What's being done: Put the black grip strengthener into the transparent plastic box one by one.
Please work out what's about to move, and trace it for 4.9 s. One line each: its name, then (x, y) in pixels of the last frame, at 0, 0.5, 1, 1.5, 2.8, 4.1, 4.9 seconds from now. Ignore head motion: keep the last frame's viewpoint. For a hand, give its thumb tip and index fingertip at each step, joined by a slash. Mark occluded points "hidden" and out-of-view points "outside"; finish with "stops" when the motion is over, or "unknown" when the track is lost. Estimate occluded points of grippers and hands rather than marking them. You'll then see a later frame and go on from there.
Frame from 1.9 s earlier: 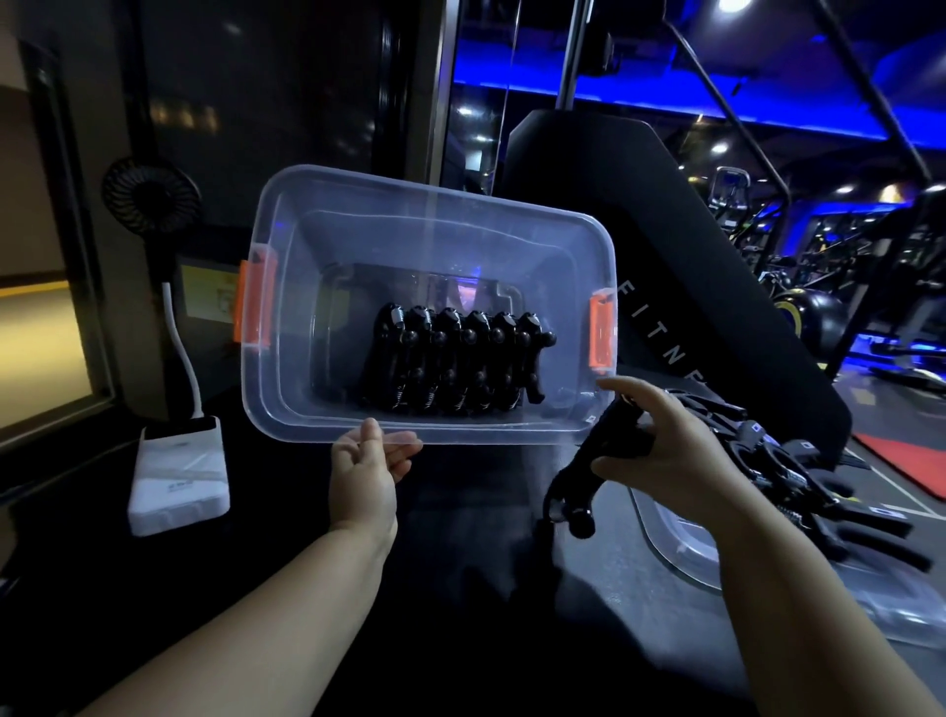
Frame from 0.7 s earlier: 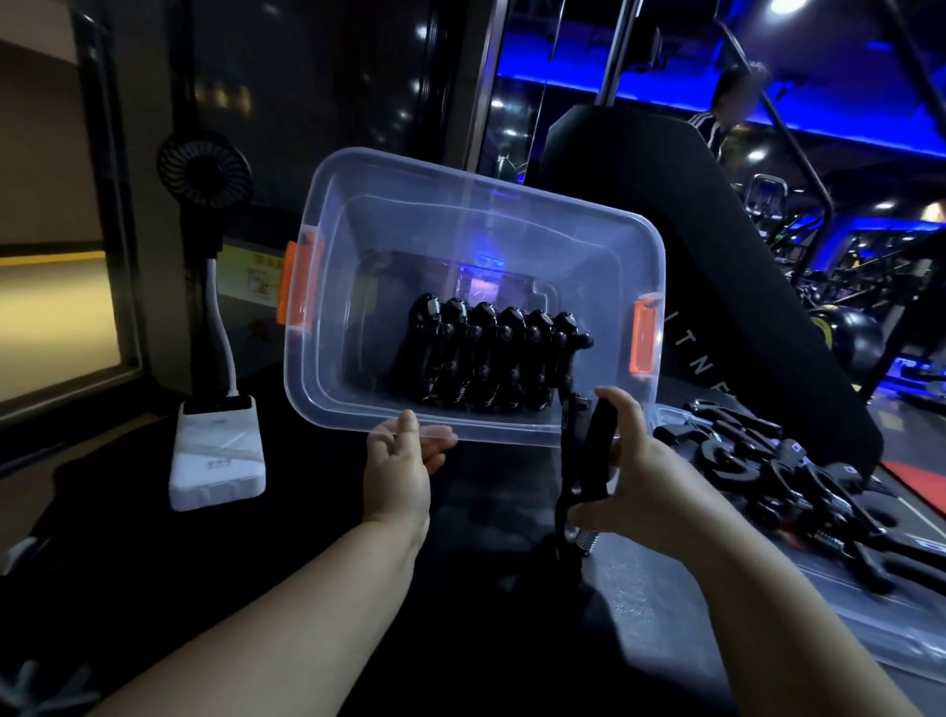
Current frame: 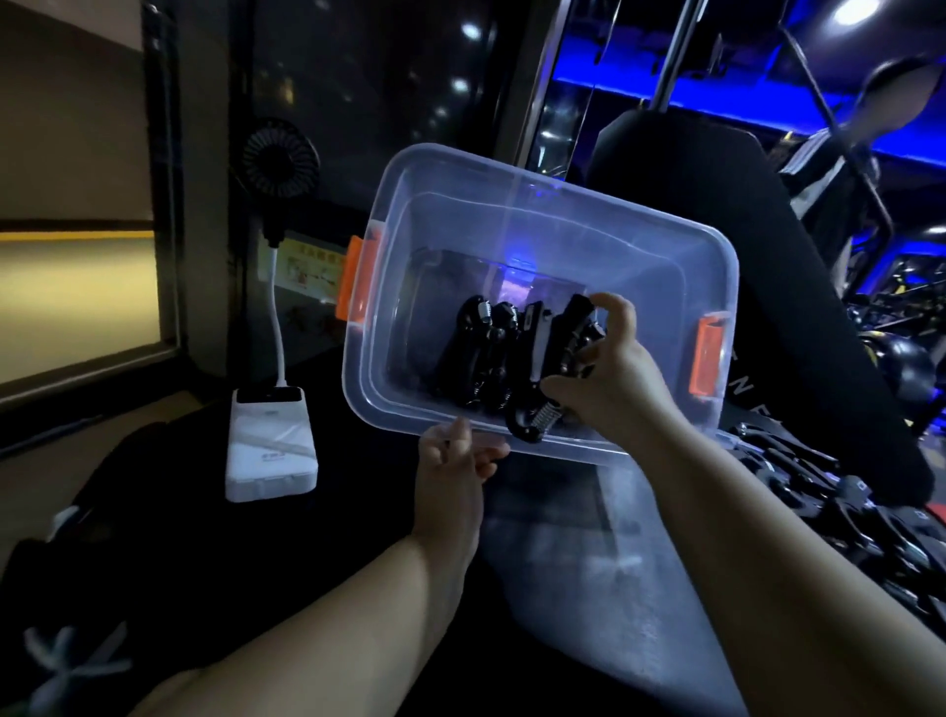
black grip strengthener: (547, 370) (463, 342) (442, 344) stops
left hand: (459, 418)/(472, 430) (461, 418)/(479, 432) (460, 421)/(477, 433) (458, 419)/(471, 427) (449, 414)/(461, 422) (451, 410)/(462, 412) (456, 408)/(473, 416)
right hand: (553, 380)/(585, 302) (458, 360)/(443, 334) (435, 362)/(442, 334) (421, 381)/(413, 361) (566, 423)/(560, 424) (652, 453)/(643, 433) (680, 506)/(667, 478)

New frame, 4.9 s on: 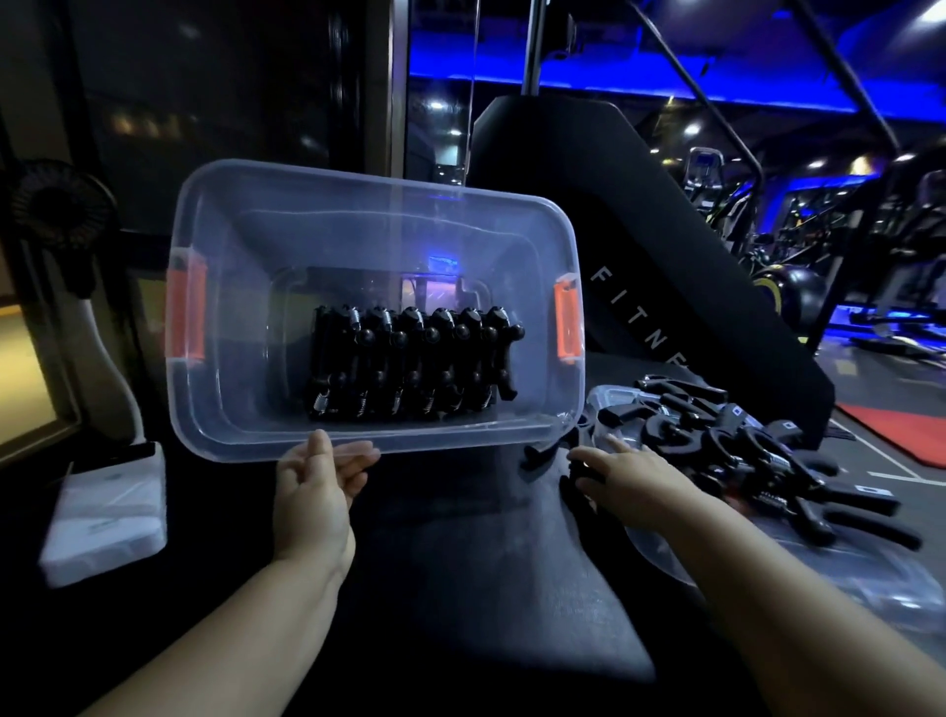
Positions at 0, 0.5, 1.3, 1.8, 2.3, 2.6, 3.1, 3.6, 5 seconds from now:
black grip strengthener: (569, 448) (550, 494) (534, 513) (541, 512) (531, 476) (520, 468) (518, 478) (515, 473) (305, 363)
right hand: (576, 472)/(565, 447) (563, 546)/(587, 516) (535, 581)/(564, 505) (564, 519)/(588, 455) (533, 408)/(522, 394) (513, 392)/(502, 386) (523, 432)/(555, 377) (523, 462)/(557, 391) (284, 390)/(281, 363)

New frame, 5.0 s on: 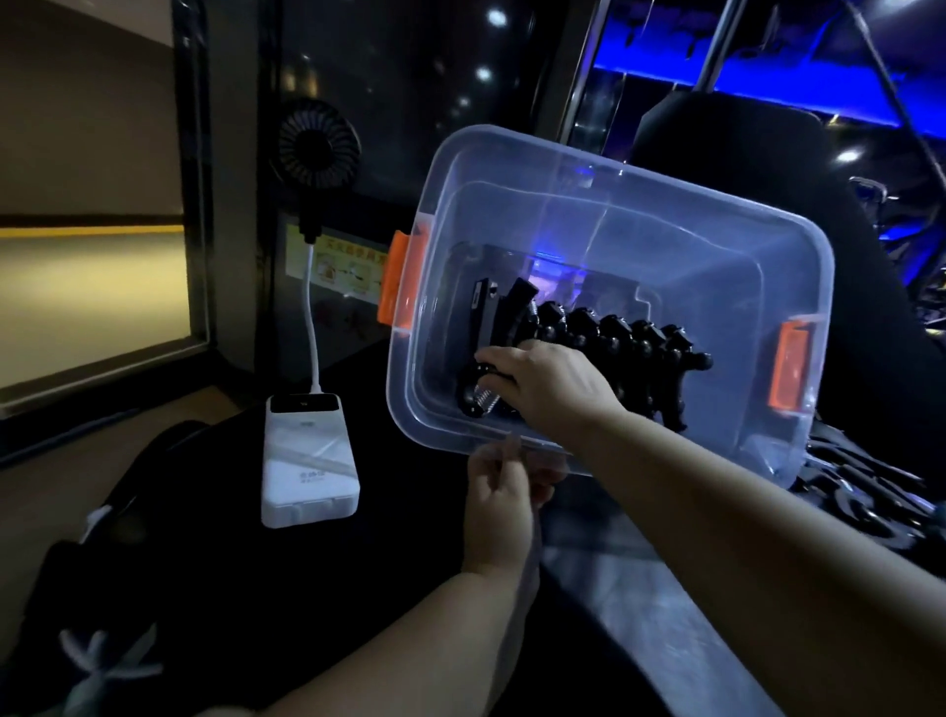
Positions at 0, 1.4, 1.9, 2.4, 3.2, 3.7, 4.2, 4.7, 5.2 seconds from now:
black grip strengthener: (492, 347) (465, 341) stops
right hand: (477, 373)/(471, 343) (447, 374)/(439, 347) (546, 379)/(536, 353) (670, 460)/(652, 461) (841, 558)/(846, 527) (910, 556)/outside (927, 556)/outside (911, 550)/outside (910, 568)/outside

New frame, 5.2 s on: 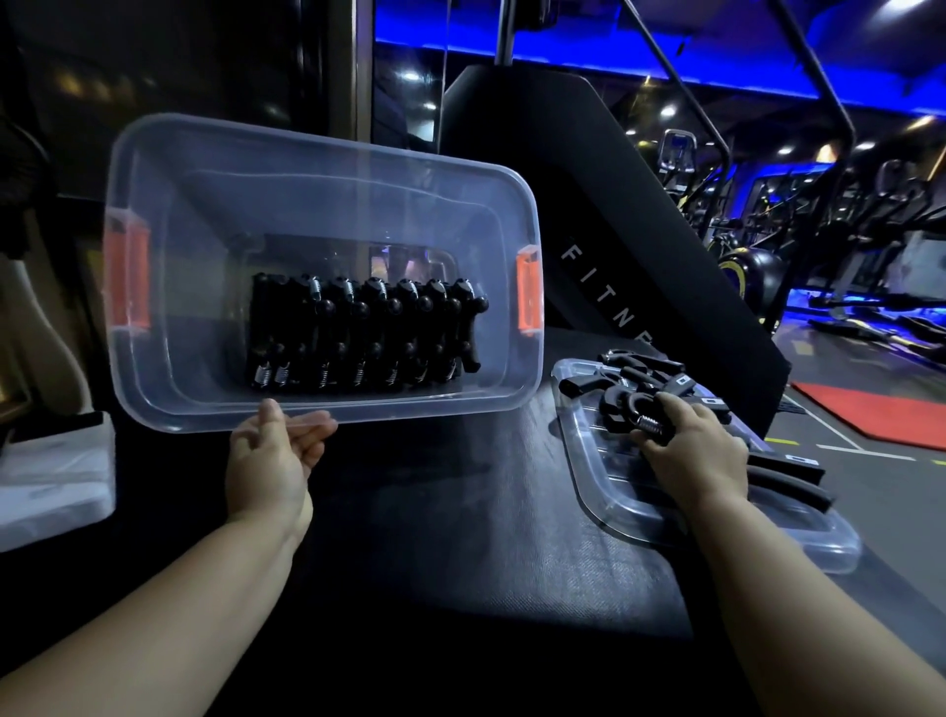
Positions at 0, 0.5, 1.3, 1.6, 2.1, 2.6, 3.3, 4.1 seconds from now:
black grip strengthener: (668, 418) (580, 412) (435, 435) (411, 430) (398, 426) (372, 378) (237, 312) (242, 327)
left hand: (264, 399)/(290, 407) (267, 398)/(292, 404) (266, 401)/(292, 406) (267, 401)/(286, 406) (267, 401)/(285, 407) (267, 398)/(266, 409) (265, 403)/(271, 411) (259, 409)/(276, 414)
right hand: (637, 428)/(663, 390) (558, 405)/(569, 384) (431, 385)/(456, 396) (398, 374)/(432, 393) (389, 403)/(391, 348) (383, 376)/(352, 307) (230, 301)/(228, 249) (228, 318)/(225, 257)

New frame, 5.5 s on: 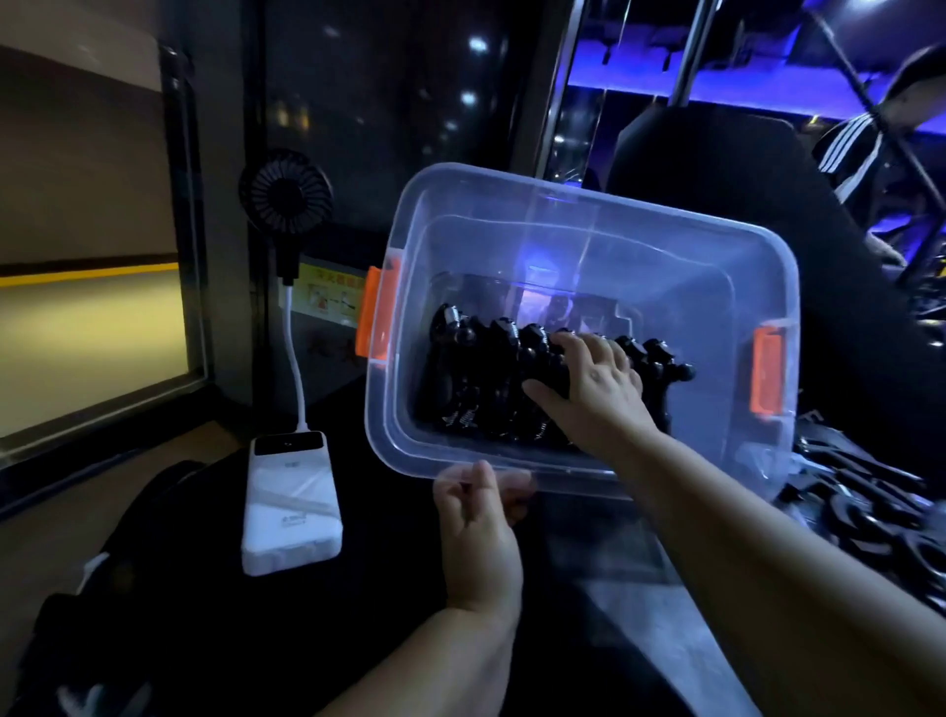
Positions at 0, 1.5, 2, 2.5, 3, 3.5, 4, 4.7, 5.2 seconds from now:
black grip strengthener: hidden (945, 565) (945, 573) (935, 576) (901, 555) (930, 559) (791, 577) (680, 541) (654, 528)
right hand: (528, 378)/(555, 331) (874, 553)/(936, 544) (859, 564)/(914, 551) (846, 553)/(906, 562) (858, 556)/(890, 544) outside/(935, 552) (830, 534)/(813, 556) (675, 559)/(702, 516) (655, 553)/(667, 510)

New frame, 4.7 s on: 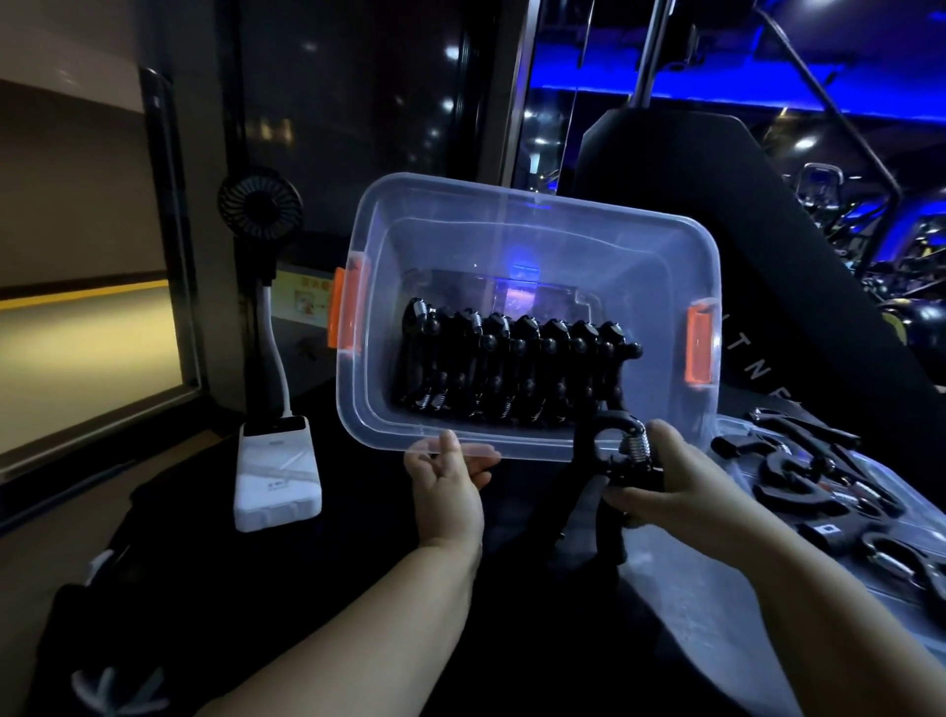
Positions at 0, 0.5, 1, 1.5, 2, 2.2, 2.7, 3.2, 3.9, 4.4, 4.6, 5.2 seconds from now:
black grip strengthener: (599, 476) (578, 468) (562, 459) (556, 350) (465, 312) (426, 299) (399, 336) (403, 335) (400, 349) stops
left hand: (440, 429)/(451, 439) (441, 431)/(452, 439) (443, 430)/(453, 440) (443, 433)/(455, 439) (441, 438)/(454, 444) (437, 440)/(455, 442) (426, 440)/(444, 439) (425, 442)/(446, 444) (422, 440)/(443, 443) (416, 434)/(438, 436) (431, 429)/(456, 433) (503, 443)/(514, 464)
right hand: (602, 496)/(621, 458) (585, 492)/(595, 457) (579, 451)/(585, 468) (588, 327)/(587, 333) (456, 333)/(450, 311) (426, 329)/(413, 311) (391, 359)/(390, 336) (388, 370)/(393, 314) (388, 386)/(386, 309) (530, 401)/(544, 379) (629, 419)/(664, 385) (688, 458)/(693, 446)

